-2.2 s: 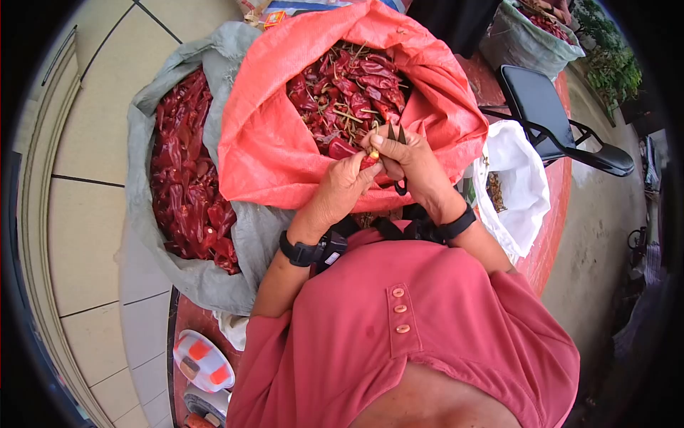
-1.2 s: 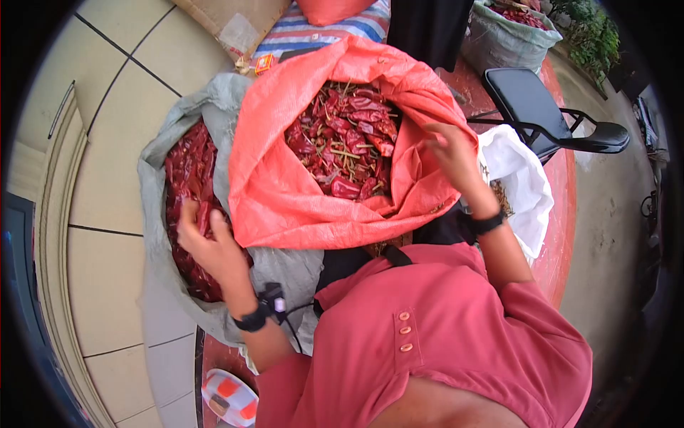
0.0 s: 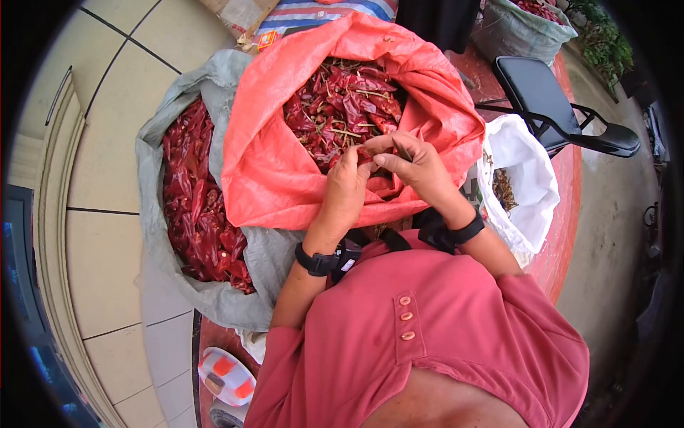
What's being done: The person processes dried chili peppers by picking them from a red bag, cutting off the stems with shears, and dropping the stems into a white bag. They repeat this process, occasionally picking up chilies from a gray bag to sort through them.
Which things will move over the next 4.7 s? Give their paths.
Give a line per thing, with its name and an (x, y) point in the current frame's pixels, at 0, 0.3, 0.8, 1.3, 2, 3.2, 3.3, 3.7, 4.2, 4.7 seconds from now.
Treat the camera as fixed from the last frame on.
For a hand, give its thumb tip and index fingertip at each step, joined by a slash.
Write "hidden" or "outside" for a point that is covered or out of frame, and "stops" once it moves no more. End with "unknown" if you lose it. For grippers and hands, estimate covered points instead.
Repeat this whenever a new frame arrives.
small metal shears: (402, 151) (404, 160) (399, 173) (498, 114) hidden hidden hidden hidden hidden hidden
red woven sack of chilies: (348, 122) (348, 122) (348, 122) (348, 122) (348, 122) (358, 109) (359, 108) (354, 119) stops
dried red chili: (364, 155) (379, 168) (380, 175) (337, 213) hidden hidden hidden hidden hidden hidden
left hand: (371, 162)/(362, 147) (384, 172)/(386, 171) (382, 184)/(382, 178) (339, 218)/(342, 209) (353, 188)/(358, 169) (407, 150)/(410, 132) (406, 149)/(407, 136) (376, 129)/(381, 123) (313, 98)/(304, 87) (351, 127)/(348, 105)
right hand: (379, 158)/(370, 147) (379, 154)/(377, 148) (380, 154)/(370, 162) (482, 94)/(470, 94) (404, 174)/(392, 168) (428, 191)/(422, 186) (430, 192)/(424, 188) (429, 192)/(426, 188) (427, 194)/(425, 190) (420, 198)/(413, 191)

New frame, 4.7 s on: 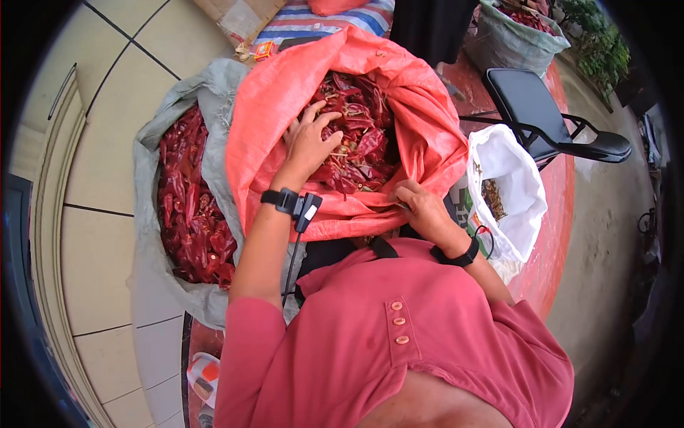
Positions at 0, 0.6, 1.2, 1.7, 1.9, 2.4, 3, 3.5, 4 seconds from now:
small metal shears: hidden hidden (409, 159) (390, 159) (390, 163) (388, 166) (471, 161) (416, 172) (366, 183)
dried red chili: hidden hidden (345, 132) (357, 164) (359, 172) (366, 189) (364, 193) hidden hidden
left hand: (338, 136)/(335, 115) (324, 118)/(316, 109) (324, 135)/(328, 134) (366, 165)/(365, 142) (366, 175)/(366, 162) (372, 185)/(372, 191) (371, 197)/(373, 181) (174, 198)/(158, 186) (325, 195)/(306, 182)
right hand: (402, 205)/(396, 198) (402, 209)/(393, 202) (387, 140)/(380, 135) (367, 150)/(362, 151) (366, 160)/(364, 160) (366, 160)/(364, 165) (463, 139)/(457, 132) (399, 183)/(395, 174) (352, 189)/(353, 179)

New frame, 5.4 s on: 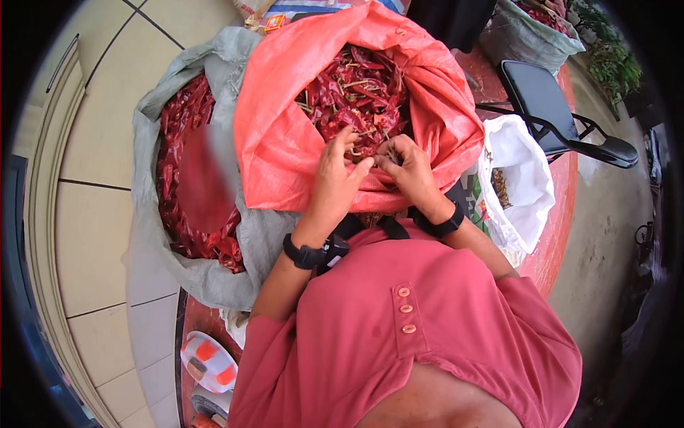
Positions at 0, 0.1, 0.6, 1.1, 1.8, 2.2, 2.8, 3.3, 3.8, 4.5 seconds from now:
small metal shears: (394, 157) (396, 158) (406, 156) (413, 156) (418, 154) (411, 157) (468, 142) (482, 156) (395, 154) (400, 165)
dried red chili: (363, 156) (368, 153) (378, 157) (382, 153) (380, 151) (387, 159) (393, 170) (375, 148) (363, 148) (375, 157)
left hand: (364, 156)/(351, 127) (374, 155)/(370, 132) (380, 157)/(372, 135) (386, 158)/(376, 153) (374, 136)/(386, 145) (383, 149)/(390, 160) (389, 161)/(396, 167) (374, 150)/(379, 145) (366, 147)/(366, 141) (381, 163)/(380, 157)
right hand: (378, 159)/(384, 155) (378, 160)/(383, 155) (383, 153)/(381, 145) (393, 138)/(389, 140) (391, 137)/(391, 133) (393, 135)/(395, 142) (452, 128)/(443, 128) (469, 168)/(469, 145) (385, 178)/(389, 144) (393, 183)/(389, 160)

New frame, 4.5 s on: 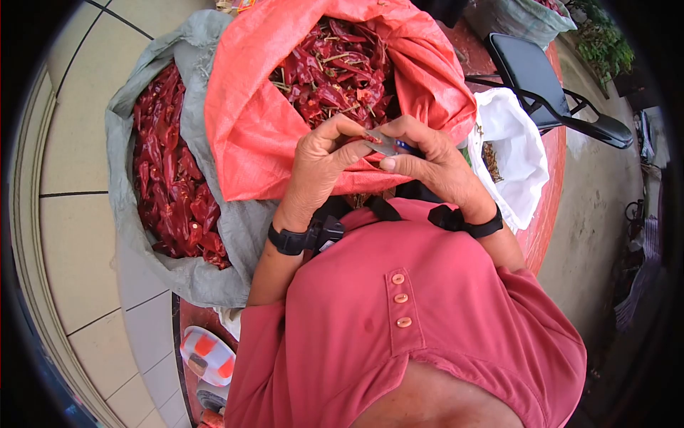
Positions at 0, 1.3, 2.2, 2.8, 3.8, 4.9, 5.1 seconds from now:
small metal shears: (389, 144) (430, 128) (387, 154) (425, 135) (379, 158) (378, 159) (387, 146)
dried red chili: (360, 137) (372, 153) (350, 146) (363, 153) (354, 155) (357, 157) (363, 151)
left hand: (367, 143)/(366, 136) (369, 156)/(373, 142) (351, 154)/(343, 136) (364, 164)/(362, 148) (361, 163)/(361, 154) (364, 160)/(367, 157) (361, 153)/(363, 150)
right hand: (383, 166)/(377, 139) (422, 132)/(417, 123) (382, 170)/(393, 146) (406, 145)/(418, 126) (372, 174)/(384, 156) (376, 174)/(388, 162) (382, 157)/(390, 145)

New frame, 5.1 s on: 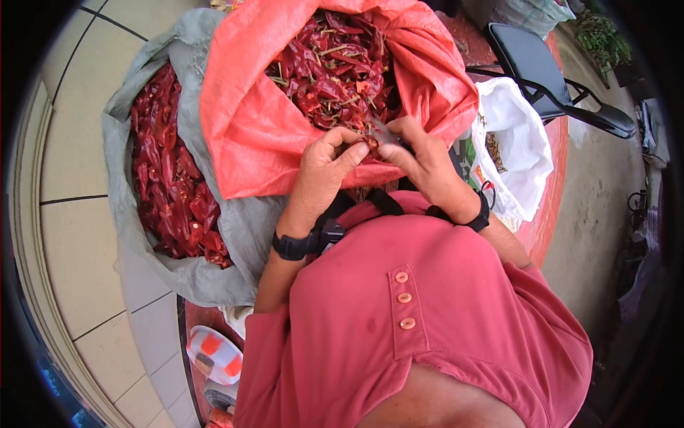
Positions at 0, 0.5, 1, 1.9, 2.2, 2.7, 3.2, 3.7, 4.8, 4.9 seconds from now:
small metal shears: (389, 137) (396, 130) (399, 135) (399, 90) (374, 79) (366, 92) (368, 100) (395, 92) (381, 115) (377, 117)
dried red chili: hidden hidden hidden (330, 89) (337, 84) (340, 88) (350, 100) (361, 112) (360, 135) (362, 142)
left hand: (362, 145)/(364, 142) (132, 157)/(108, 152) (348, 98)/(333, 96) (342, 87)/(323, 78) (342, 91)/(329, 83) (355, 101)/(350, 70) (364, 104)/(359, 91) (369, 115)/(358, 109) (357, 133)/(366, 122) (358, 138)/(369, 122)
right hand: (384, 149)/(392, 136) (389, 139)/(397, 131) (389, 146)/(400, 135) (370, 95)/(370, 78) (349, 79)/(346, 64) (354, 90)/(350, 80) (358, 88)/(359, 82) (371, 84)/(372, 96) (366, 104)/(367, 114) (366, 104)/(368, 111)

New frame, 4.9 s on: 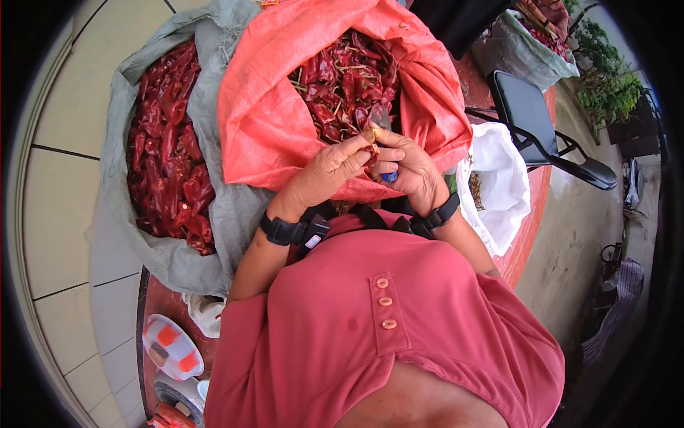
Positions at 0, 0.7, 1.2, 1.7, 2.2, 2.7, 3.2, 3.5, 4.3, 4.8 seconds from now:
small metal shears: (384, 137) (494, 159) (420, 160) (428, 137) (413, 123) (402, 135) (413, 132) (487, 129) (384, 123) (403, 146)
dried red chili: (369, 156) (160, 128) hidden hidden hidden hidden hidden hidden hidden hidden
dried red chili: hidden hidden hidden (337, 94) (364, 118) (369, 129) (377, 154) (325, 136) hidden hidden
dried red chili: hidden hidden hidden hidden hidden hidden hidden hidden (370, 101) (348, 133)
left hand: (365, 153)/(376, 140) (168, 132)/(144, 106) (312, 95)/(318, 79) (347, 104)/(339, 79) (372, 131)/(365, 102) (373, 132)/(373, 116) (376, 153)/(379, 148) (316, 141)/(332, 108) (339, 133)/(341, 126) (353, 117)/(364, 115)
right hand: (376, 124)/(377, 131) (491, 160)/(491, 156) (420, 162)/(417, 149) (408, 139)/(400, 138) (392, 113)/(387, 118) (380, 126)/(384, 125) (395, 118)/(392, 129) (473, 115)/(468, 110) (369, 120)/(356, 111) (378, 139)/(368, 137)

